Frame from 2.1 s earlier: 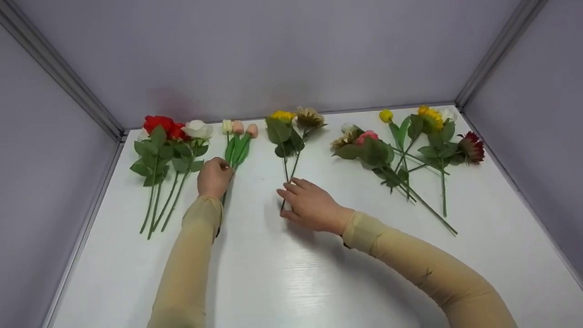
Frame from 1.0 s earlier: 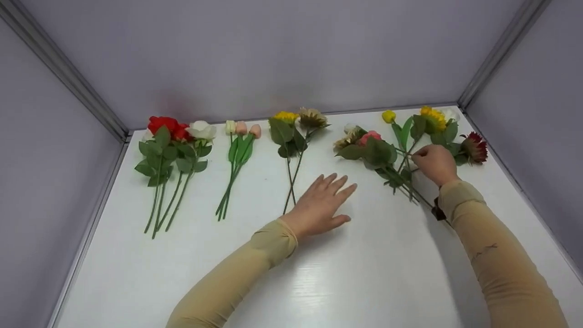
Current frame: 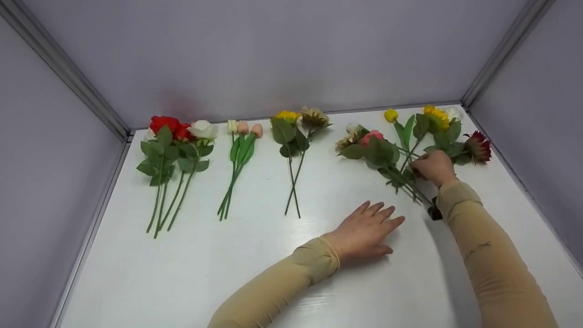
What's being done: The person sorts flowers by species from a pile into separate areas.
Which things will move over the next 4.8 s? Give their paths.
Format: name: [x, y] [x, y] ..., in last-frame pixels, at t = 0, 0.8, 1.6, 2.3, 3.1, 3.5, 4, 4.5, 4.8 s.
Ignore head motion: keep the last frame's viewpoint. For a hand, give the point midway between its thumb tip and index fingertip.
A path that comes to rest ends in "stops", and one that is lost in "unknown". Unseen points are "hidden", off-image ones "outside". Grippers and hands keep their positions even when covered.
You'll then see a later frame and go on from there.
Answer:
yellow tulip: [406, 147] [400, 135] [307, 167] [301, 163] [246, 152] [246, 155] stops
right hand: [411, 165] [402, 159] [314, 201] [304, 219] [291, 190] [287, 184] [288, 187] [305, 181] [339, 161]

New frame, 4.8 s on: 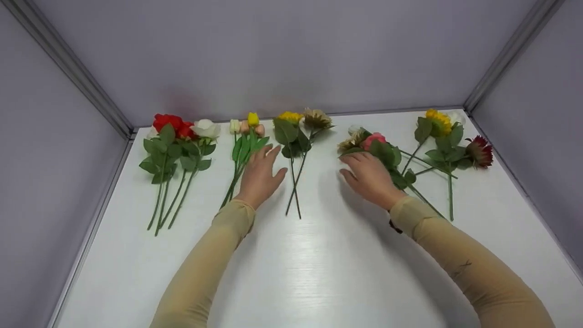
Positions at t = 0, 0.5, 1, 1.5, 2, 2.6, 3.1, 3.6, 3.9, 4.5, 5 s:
white and blue tulip: [403, 151] [403, 151] [403, 151] [404, 154] [411, 143] [410, 131] [341, 144] [309, 153] [305, 153] [294, 155] [242, 154]
left hand: [284, 156] [353, 189] [393, 235] unknown
right hand: [341, 163] [416, 150] [430, 164] [425, 164] [446, 162] [436, 160] [357, 184] [316, 202] [309, 210] [300, 205] [279, 193]

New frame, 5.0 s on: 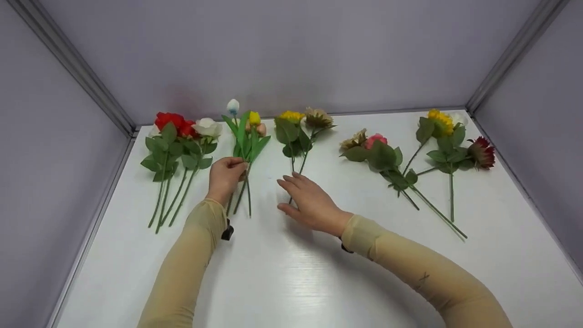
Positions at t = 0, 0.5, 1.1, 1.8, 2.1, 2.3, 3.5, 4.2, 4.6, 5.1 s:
white rose: [450, 157] [450, 157] [450, 157] [450, 157] [450, 157] [450, 157] [450, 154] [454, 148] [463, 135] [389, 137]
left hand: [248, 160] [246, 162] [248, 163] [265, 149] [303, 158] [331, 174] [407, 254] [407, 256] [403, 245] [356, 185]

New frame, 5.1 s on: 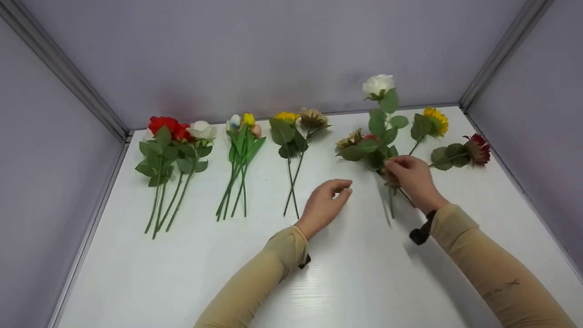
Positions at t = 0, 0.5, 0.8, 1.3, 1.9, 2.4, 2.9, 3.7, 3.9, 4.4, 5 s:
white rose: [384, 137] [310, 153] [307, 153] [309, 153] [300, 153] [205, 150] [170, 158] [176, 157] [174, 152] stops
left hand: [353, 185] [316, 161] [310, 159] [311, 163] [304, 177] [209, 168] [175, 179] [176, 171] [175, 163] [205, 149] [346, 205]
right hand: [385, 161] [321, 187] [314, 202] [315, 224] [308, 220] [281, 212] unknown

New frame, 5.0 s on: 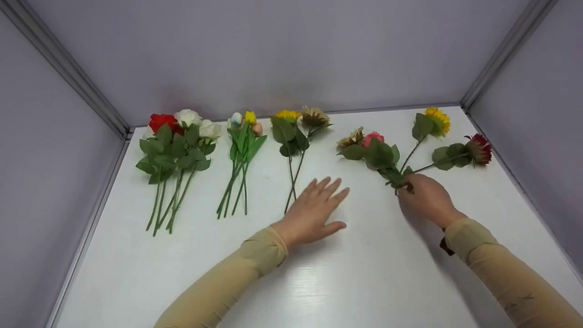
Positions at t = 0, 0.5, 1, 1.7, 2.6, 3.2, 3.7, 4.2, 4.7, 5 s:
beige sunflower: [378, 158] [378, 157] [376, 154] [358, 146] [327, 159] [318, 156] [300, 151] stops
left hand: [347, 205] [391, 239] [387, 234] [351, 187] [329, 183] [320, 176] [302, 164] [300, 163] [335, 173] [381, 214]
right hand: [401, 188] [405, 193] [401, 192] [369, 194] [328, 214] [324, 209] [326, 203] [330, 204] [390, 185] [418, 184]

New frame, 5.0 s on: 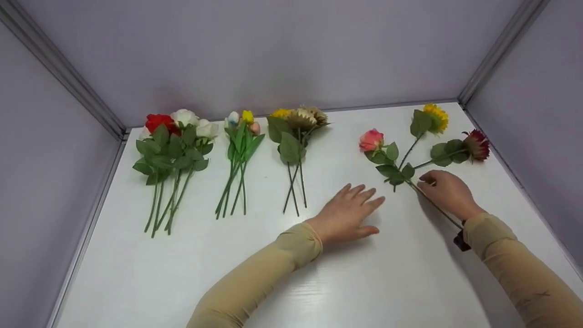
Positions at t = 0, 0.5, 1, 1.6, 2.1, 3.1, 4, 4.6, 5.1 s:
pink rose: [400, 174] [400, 174] [400, 172] [400, 153] [369, 137] [307, 148] [191, 145] [159, 163] [161, 163]
left hand: [381, 211] [412, 250] unknown
right hand: [417, 181] [419, 185] [414, 189] [409, 173] [365, 158] [307, 170] [268, 188] [262, 197] [274, 193]

